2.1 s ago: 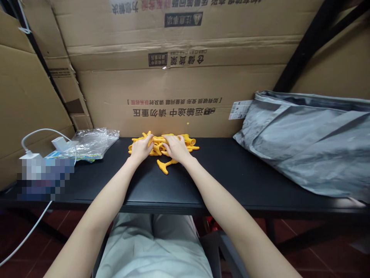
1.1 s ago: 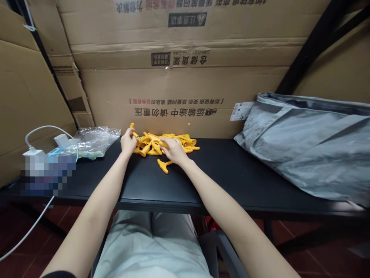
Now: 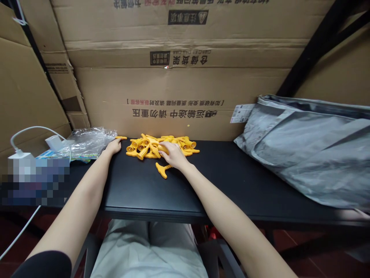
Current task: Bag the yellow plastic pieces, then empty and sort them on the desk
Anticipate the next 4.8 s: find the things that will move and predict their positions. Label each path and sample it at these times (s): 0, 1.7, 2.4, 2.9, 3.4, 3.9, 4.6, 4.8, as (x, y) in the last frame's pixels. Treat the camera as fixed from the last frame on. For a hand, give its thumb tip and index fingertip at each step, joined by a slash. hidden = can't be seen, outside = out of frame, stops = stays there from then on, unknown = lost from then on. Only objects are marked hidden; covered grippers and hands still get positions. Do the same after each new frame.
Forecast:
yellow T-handle corkscrew: (162, 170) (162, 170) (162, 170) (162, 170) (162, 170) (162, 170) (154, 152) (155, 147)
yellow plastic cap: (164, 149) (164, 149) (189, 136) (204, 141) (195, 137) stops
yellow plastic cap: hidden hidden (179, 162) (179, 162) (179, 162) (179, 162) (168, 149) (165, 148)
right hand: (160, 151)/(157, 145) (159, 151)/(157, 145) (184, 135)/(188, 132) (201, 143)/(203, 141) (194, 140)/(196, 136) (194, 130)/(191, 128) (167, 153)/(166, 149) (164, 152)/(161, 147)

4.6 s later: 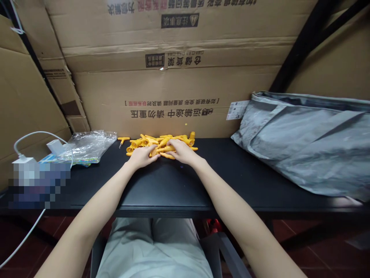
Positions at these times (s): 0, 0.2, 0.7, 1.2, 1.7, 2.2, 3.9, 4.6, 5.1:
yellow T-handle corkscrew: (154, 151) (154, 147) (153, 146) (153, 146) (153, 147) (153, 146) hidden (122, 135) (122, 138)
left hand: (158, 155)/(158, 147) (151, 150)/(153, 142) stops
right hand: (167, 152)/(165, 148) (164, 151)/(160, 147) (163, 148)/(160, 142) (163, 149)/(161, 145) (165, 150)/(163, 147) (166, 147)/(163, 143) (163, 153)/(161, 147) stops

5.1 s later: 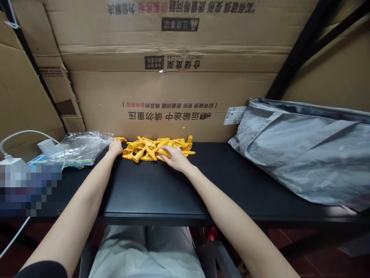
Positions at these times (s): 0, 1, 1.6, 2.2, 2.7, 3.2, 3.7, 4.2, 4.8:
yellow T-handle corkscrew: hidden hidden hidden hidden hidden (149, 136) (146, 142) (149, 148) (149, 149)
yellow plastic cap: (164, 153) (203, 143) (196, 139) stops
yellow plastic cap: hidden hidden hidden hidden hidden (164, 140) (159, 147) stops
left hand: (121, 148)/(121, 143) (128, 138)/(128, 134) (127, 144)/(130, 138) (129, 145)/(132, 140) (133, 147)/(138, 143) (146, 148)/(147, 135) (144, 148)/(145, 142) (146, 152)/(148, 146) (145, 152)/(147, 146)
right hand: (161, 155)/(158, 149) (199, 144)/(201, 142) (195, 143)/(198, 139) (191, 137)/(191, 142) (183, 145)/(185, 143) (162, 144)/(158, 138) (156, 151)/(151, 145) (158, 151)/(157, 149) (160, 152)/(158, 148)

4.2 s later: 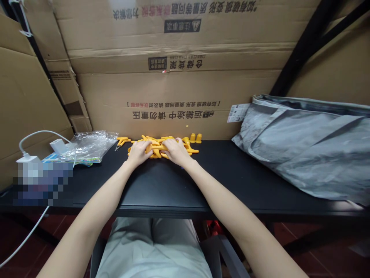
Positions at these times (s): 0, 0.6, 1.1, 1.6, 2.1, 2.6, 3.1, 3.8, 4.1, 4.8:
yellow T-handle corkscrew: (153, 146) (153, 147) (154, 147) (153, 147) (144, 145) (138, 140) (128, 135) (122, 133) (120, 133) (118, 136)
yellow plastic cap: (164, 146) (164, 146) (164, 146) (164, 146) (176, 141) (199, 145) (197, 144) hidden hidden hidden
left hand: (151, 150)/(152, 144) (150, 150)/(151, 144) (150, 150)/(151, 145) (149, 150)/(150, 144) (147, 148)/(147, 143) (141, 147)/(143, 143) (134, 141)/(134, 136) (127, 140)/(125, 137) (125, 144)/(125, 137) (118, 146)/(121, 140)
right hand: (163, 149)/(161, 146) (164, 149)/(162, 146) (163, 150)/(161, 144) (163, 150)/(161, 146) (174, 143)/(173, 140) (199, 145)/(199, 143) (196, 147)/(194, 147) (193, 145)/(191, 144) stops

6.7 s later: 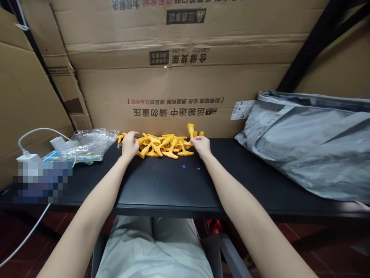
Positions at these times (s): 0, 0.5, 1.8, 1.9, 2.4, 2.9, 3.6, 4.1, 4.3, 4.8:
yellow T-handle corkscrew: (190, 143) (162, 142) (163, 193) (162, 191) (157, 149) (157, 144) stops
yellow plastic cap: (191, 129) (182, 135) (143, 170) (144, 168) (171, 139) (173, 140) (169, 143) stops
left hand: (135, 139)/(140, 135) (157, 145)/(158, 143) (162, 159)/(163, 163) (159, 158)/(161, 163) (163, 157)/(167, 151) (156, 147)/(159, 142) (150, 144)/(151, 139) (154, 146)/(155, 141) stops
right hand: (190, 139)/(191, 139) (166, 142)/(166, 140) (145, 172)/(147, 161) (144, 174)/(142, 161) (166, 144)/(169, 134) (166, 143)/(172, 136) (168, 148)/(166, 142) (168, 147)/(166, 145) (168, 147)/(166, 143) (171, 146)/(167, 144)

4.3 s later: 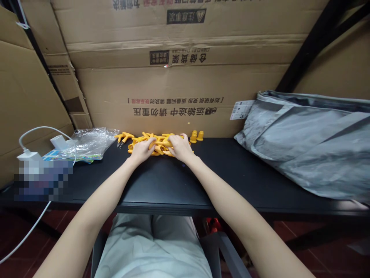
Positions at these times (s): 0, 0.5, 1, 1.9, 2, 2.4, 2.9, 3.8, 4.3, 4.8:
yellow T-handle corkscrew: (156, 142) (156, 142) (156, 142) (148, 139) (147, 139) (145, 138) (145, 137) (140, 132) (117, 129) (121, 128)
yellow plastic cap: (168, 142) (167, 141) (168, 142) (179, 138) (186, 135) (203, 141) (202, 141) hidden hidden hidden
left hand: (154, 145)/(155, 140) (154, 145)/(155, 140) (153, 145)/(154, 141) (148, 145)/(147, 141) (147, 145)/(146, 140) (147, 144)/(146, 140) (146, 143)/(146, 140) (139, 129)/(139, 132) (132, 134)/(123, 126) (123, 139)/(126, 133)
right hand: (168, 146)/(166, 142) (171, 145)/(167, 143) (169, 146)/(167, 143) (178, 139)/(179, 135) (184, 136)/(187, 132) (199, 142)/(204, 140) (202, 145)/(201, 144) (198, 145)/(196, 142) stops

